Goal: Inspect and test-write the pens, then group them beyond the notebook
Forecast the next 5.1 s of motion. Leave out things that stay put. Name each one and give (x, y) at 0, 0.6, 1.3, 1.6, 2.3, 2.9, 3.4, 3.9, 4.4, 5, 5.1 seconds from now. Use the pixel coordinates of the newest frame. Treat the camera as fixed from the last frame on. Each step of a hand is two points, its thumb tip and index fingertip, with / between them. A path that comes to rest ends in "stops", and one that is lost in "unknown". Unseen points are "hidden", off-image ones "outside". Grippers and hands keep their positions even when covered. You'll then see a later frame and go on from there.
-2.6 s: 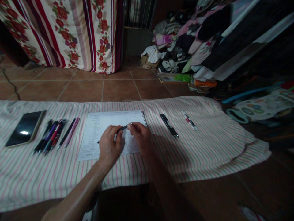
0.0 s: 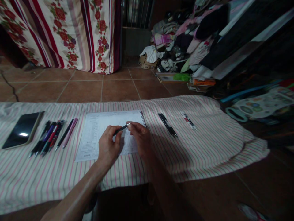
black pen with silver tip: (115, 133) (116, 134) (116, 133) (116, 133) (116, 132) (116, 133) (112, 132) (115, 135) (126, 130) (153, 116) (152, 116)
left hand: (120, 132)/(122, 130) (121, 132)/(123, 130) (121, 132)/(124, 131) (121, 132)/(123, 130) (121, 132)/(123, 130) (120, 132)/(123, 131) (117, 130)/(119, 126) (121, 134)/(121, 125) (114, 131)/(116, 122) (129, 151)/(136, 146) (130, 153)/(137, 148)
right hand: (129, 124)/(126, 123) (128, 125)/(126, 123) (128, 125)/(126, 124) (128, 124)/(126, 124) (128, 125)/(126, 123) (128, 125)/(126, 123) (131, 126)/(129, 120) (125, 131)/(122, 127) (138, 127)/(135, 123) (137, 118)/(135, 118) (134, 119)/(132, 118)

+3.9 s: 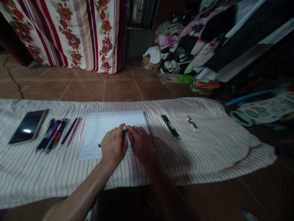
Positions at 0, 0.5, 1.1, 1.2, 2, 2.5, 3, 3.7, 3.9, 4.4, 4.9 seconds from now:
black pen with silver tip: (118, 135) (129, 130) (157, 117) (156, 117) (155, 133) (135, 112) (129, 108) stops
left hand: (124, 134)/(124, 125) (117, 131)/(119, 122) (132, 151)/(139, 147) (133, 153)/(140, 149) (122, 143)/(123, 133) stops
right hand: (128, 132)/(125, 128) (141, 128)/(138, 123) (141, 119)/(138, 118) (138, 120)/(135, 119) (138, 124)/(136, 122) (119, 109)/(119, 109) (116, 108)/(116, 110) stops

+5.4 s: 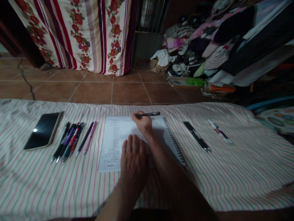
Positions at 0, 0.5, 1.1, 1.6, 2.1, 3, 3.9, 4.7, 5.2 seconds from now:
black pen with silver tip: (146, 115) (146, 115) (152, 114) (154, 116) (149, 119) (168, 148) (167, 146) (165, 139) (166, 140)
left hand: (143, 153)/(142, 141) (143, 153)/(142, 141) (143, 153)/(142, 141) (143, 153)/(142, 141) (144, 153)/(143, 141) (165, 151)/(165, 167) (172, 152)/(169, 162) (166, 150)/(163, 150) (164, 152)/(162, 154)
right hand: (133, 115)/(133, 117) (133, 116)/(133, 117) (136, 113)/(136, 115) (139, 111)/(139, 111) (141, 113)/(140, 109) (167, 136)/(162, 124) (172, 139)/(160, 124) (170, 129)/(170, 122) (177, 125)/(166, 120)

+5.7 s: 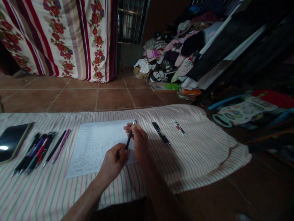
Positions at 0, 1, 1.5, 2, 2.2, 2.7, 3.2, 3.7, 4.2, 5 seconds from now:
black pen with silver tip: (129, 139) (132, 139) (130, 137) (129, 136) (130, 136) (133, 138) (134, 137) (137, 137) (148, 127) (148, 126)
left hand: (127, 151)/(127, 154) (131, 152)/(129, 148) (128, 147)/(128, 145) (127, 147)/(127, 144) (127, 146)/(128, 143) (129, 150)/(131, 147) (129, 145)/(129, 150) (130, 144)/(132, 147) (133, 151)/(135, 150) (125, 155)/(128, 148)
right hand: (133, 125)/(127, 126) (138, 124)/(134, 124) (135, 126)/(138, 119) (134, 132)/(127, 124) (136, 132)/(129, 125) (140, 132)/(133, 126) (141, 133)/(136, 129) (144, 135)/(141, 128) (145, 132)/(144, 129) (140, 121)/(139, 120)

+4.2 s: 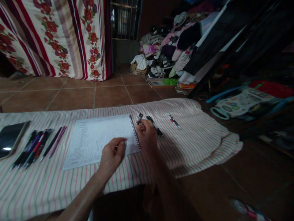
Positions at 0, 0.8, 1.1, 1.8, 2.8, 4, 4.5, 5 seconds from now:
black pen with silver tip: (140, 120) (140, 119) (135, 119) (128, 120) (152, 117) (148, 119) (143, 118) (139, 117)
left hand: (124, 142)/(127, 141) (118, 147)/(122, 140) (118, 149)/(119, 140) (116, 150)/(119, 139) (118, 150)/(119, 140) (120, 146)/(120, 139) (119, 149)/(121, 139) (118, 148)/(121, 139)
right hand: (137, 124)/(137, 122) (132, 114)/(132, 114) (128, 115)/(128, 113) (122, 116)/(122, 116) (143, 114)/(143, 114) (139, 114)/(138, 113) unknown

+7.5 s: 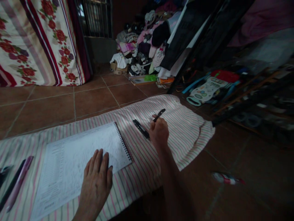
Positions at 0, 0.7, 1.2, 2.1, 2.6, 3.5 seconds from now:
black pen with silver tip: (157, 117) (145, 120) (143, 124) (140, 124) stops
left hand: (110, 167)/(108, 155) (109, 167)/(109, 155) (110, 167)/(109, 155) (109, 167)/(108, 155) (105, 166)/(106, 155) outside
right hand: (154, 122)/(152, 118) (150, 128)/(150, 126) (148, 130)/(147, 127) (147, 128)/(145, 126) (115, 136)/(113, 132) (98, 142)/(97, 140)

